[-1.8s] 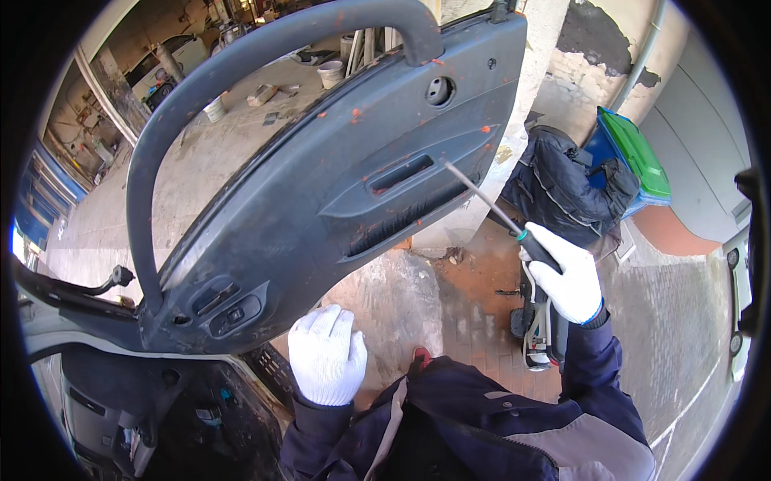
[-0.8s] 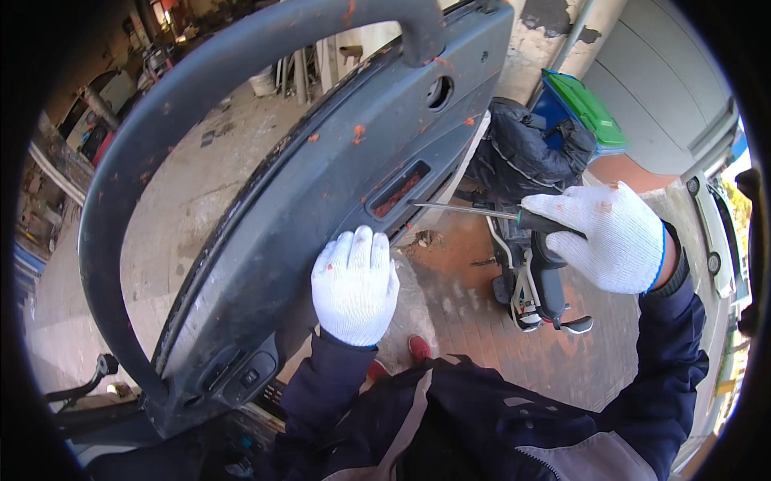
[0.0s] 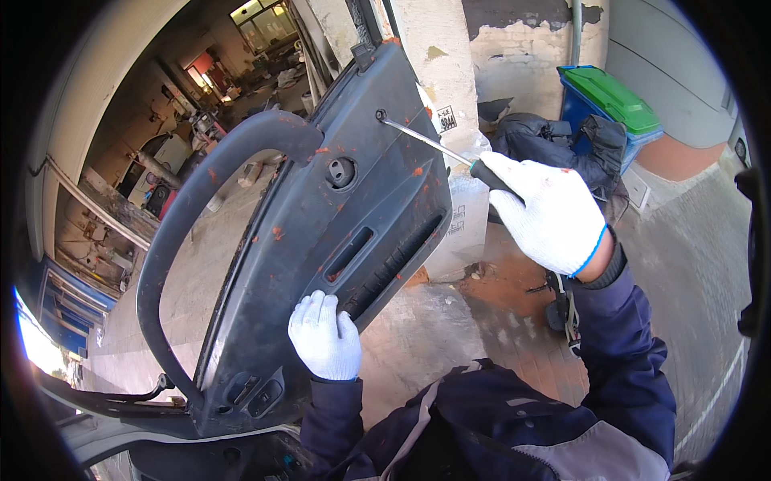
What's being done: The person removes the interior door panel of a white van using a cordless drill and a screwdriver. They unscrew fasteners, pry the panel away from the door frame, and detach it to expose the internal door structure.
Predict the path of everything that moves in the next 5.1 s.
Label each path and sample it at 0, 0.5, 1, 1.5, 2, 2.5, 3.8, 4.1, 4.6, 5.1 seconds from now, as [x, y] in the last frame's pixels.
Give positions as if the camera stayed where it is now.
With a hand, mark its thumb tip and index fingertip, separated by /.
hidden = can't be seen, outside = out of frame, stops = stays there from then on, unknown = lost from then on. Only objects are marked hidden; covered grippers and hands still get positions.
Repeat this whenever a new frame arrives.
flathead screwdriver with black and green handle: [464, 161] [432, 175] [413, 188] [432, 183] [379, 208] [400, 196] [353, 410] [346, 418] [421, 328] [451, 271]
left hand: [336, 316]/[332, 298] [331, 314]/[327, 298] [332, 315]/[327, 299] [338, 303]/[330, 293] [346, 303]/[333, 288] [368, 313]/[351, 295] outside [310, 447]/[308, 442] [333, 380]/[321, 364] [348, 294]/[336, 281]
right hand: [501, 189]/[486, 162] [460, 218]/[457, 177] [424, 226]/[429, 189] [413, 225]/[419, 214] [382, 235]/[387, 214] [393, 220]/[400, 207] [364, 413]/[357, 407] [360, 421]/[354, 410] [432, 350]/[430, 320] [493, 287]/[469, 260]

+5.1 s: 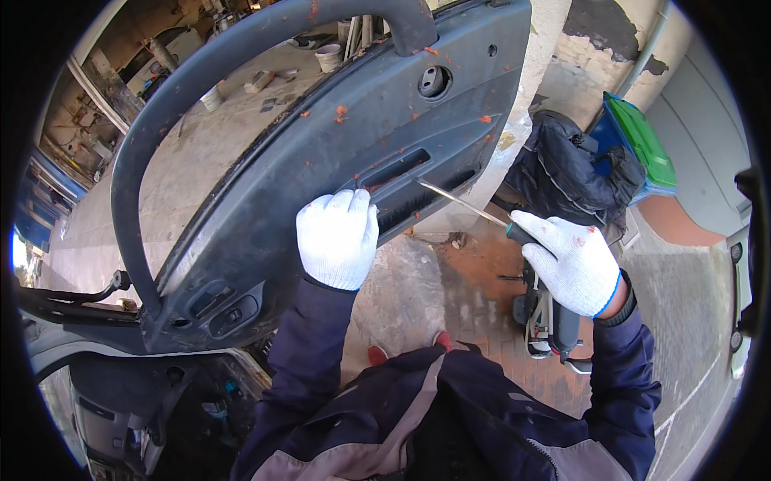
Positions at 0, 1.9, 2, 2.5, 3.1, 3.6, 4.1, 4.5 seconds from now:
flathead screwdriver with black and green handle: [498, 220] [502, 213] [510, 197] [458, 138] [444, 144] [394, 129] [361, 118] [363, 136]
left hand: [372, 210]/[363, 193] [381, 197]/[365, 196] [385, 203]/[370, 191] [390, 218]/[383, 199] [399, 226]/[389, 209] [393, 226]/[385, 210] [397, 229]/[391, 211] [398, 232]/[391, 211]
right hand: [534, 250]/[521, 216] [531, 245]/[523, 208] [546, 226]/[531, 188] [495, 125]/[486, 113] [482, 135]/[467, 128] [415, 118]/[398, 100] [381, 86]/[386, 67] [391, 103]/[385, 79]

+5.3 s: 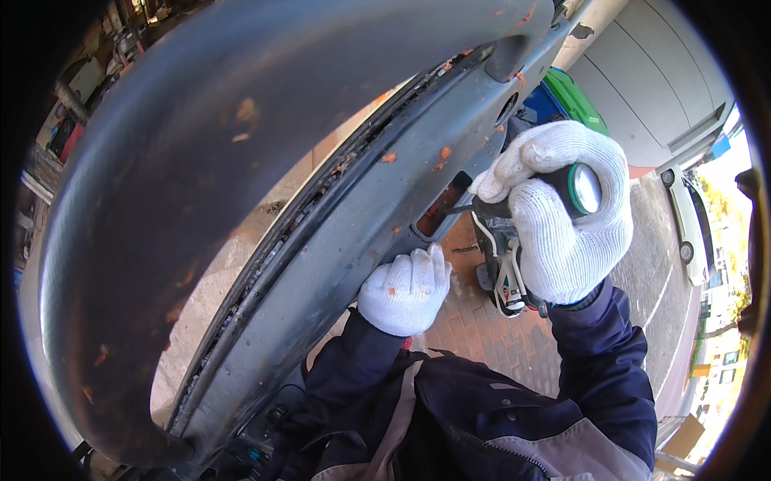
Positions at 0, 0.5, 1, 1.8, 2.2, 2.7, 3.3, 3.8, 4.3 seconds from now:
flathead screwdriver with black and green handle: [484, 206] hidden hidden hidden [554, 250] [529, 174] [526, 156] [545, 170] [542, 188]
left hand: [439, 265]/[428, 245] [428, 344]/[412, 308] [447, 413]/[416, 366] [433, 417]/[413, 387] [430, 350]/[423, 323] [440, 321]/[437, 294] [438, 321]/[438, 295] [435, 325]/[435, 299] [436, 328]/[436, 301]
right hand: [519, 182]/[528, 148] [320, 368]/[331, 335] [354, 400]/[349, 355] [359, 397]/[343, 362] [574, 255]/[517, 220] [634, 106]/[586, 105] [607, 97]/[579, 102] [633, 131]/[603, 120] [663, 165]/[611, 121]

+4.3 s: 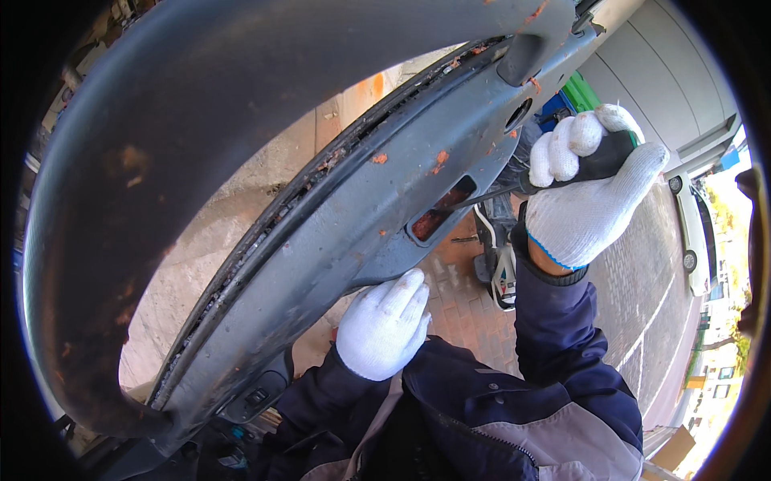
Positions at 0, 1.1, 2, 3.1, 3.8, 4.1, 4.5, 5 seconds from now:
flathead screwdriver with black and green handle: [525, 183] [416, 258] [519, 173] [516, 157] [519, 161] [530, 165] [536, 296] [471, 343]
right hand: [662, 166]/[604, 114] [287, 391]/[315, 342] [646, 131]/[590, 102] [587, 99]/[566, 99] [583, 108]/[562, 114] [614, 122]/[586, 110] [625, 432]/[680, 309] outside/[461, 479]

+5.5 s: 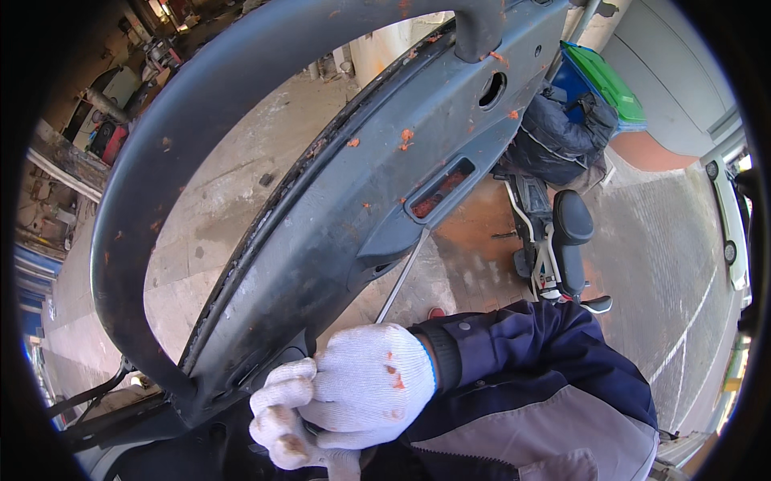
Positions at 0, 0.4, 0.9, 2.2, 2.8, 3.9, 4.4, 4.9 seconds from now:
flathead screwdriver with black and green handle: [379, 319] [383, 316] [391, 309] [350, 305] [375, 287] [362, 295] [411, 248] [541, 185]
left hand: [354, 479]/[299, 426] [370, 468]/[283, 382] [374, 447]/[293, 370] [279, 389]/[277, 339] [305, 356]/[270, 321] [285, 377]/[278, 336] [331, 392]/[312, 347] [460, 291]/[443, 257]
right hand: [330, 435]/[315, 408] [354, 441]/[337, 427] [381, 430]/[362, 418] [325, 389]/[311, 377] [319, 411]/[282, 385] [335, 395]/[310, 382] [366, 354]/[342, 320] [522, 213]/[512, 161]

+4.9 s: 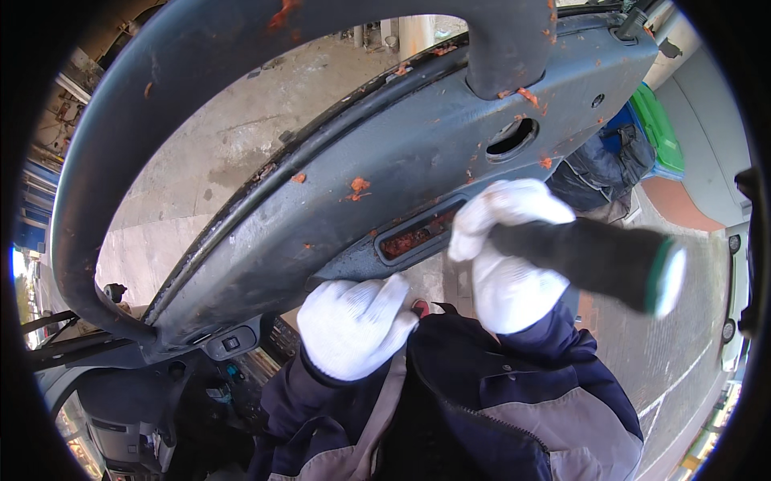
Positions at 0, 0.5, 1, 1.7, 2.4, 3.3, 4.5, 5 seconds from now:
flathead screwdriver with black and green handle: [506, 238] [541, 209] [541, 209] [548, 202] [549, 203] [552, 196] hidden hidden
left hand: [405, 315]/[394, 277] [412, 298]/[400, 262] [413, 317]/[395, 270] [414, 317]/[399, 271] [406, 317]/[400, 275] [407, 316]/[401, 273] [362, 339]/[344, 327] [269, 400]/[276, 391]
right hand: [470, 265]/[475, 199] [614, 195]/[633, 134] [612, 180]/[612, 144] [613, 168]/[601, 151] [637, 160]/[632, 130] [622, 153]/[618, 138] unknown

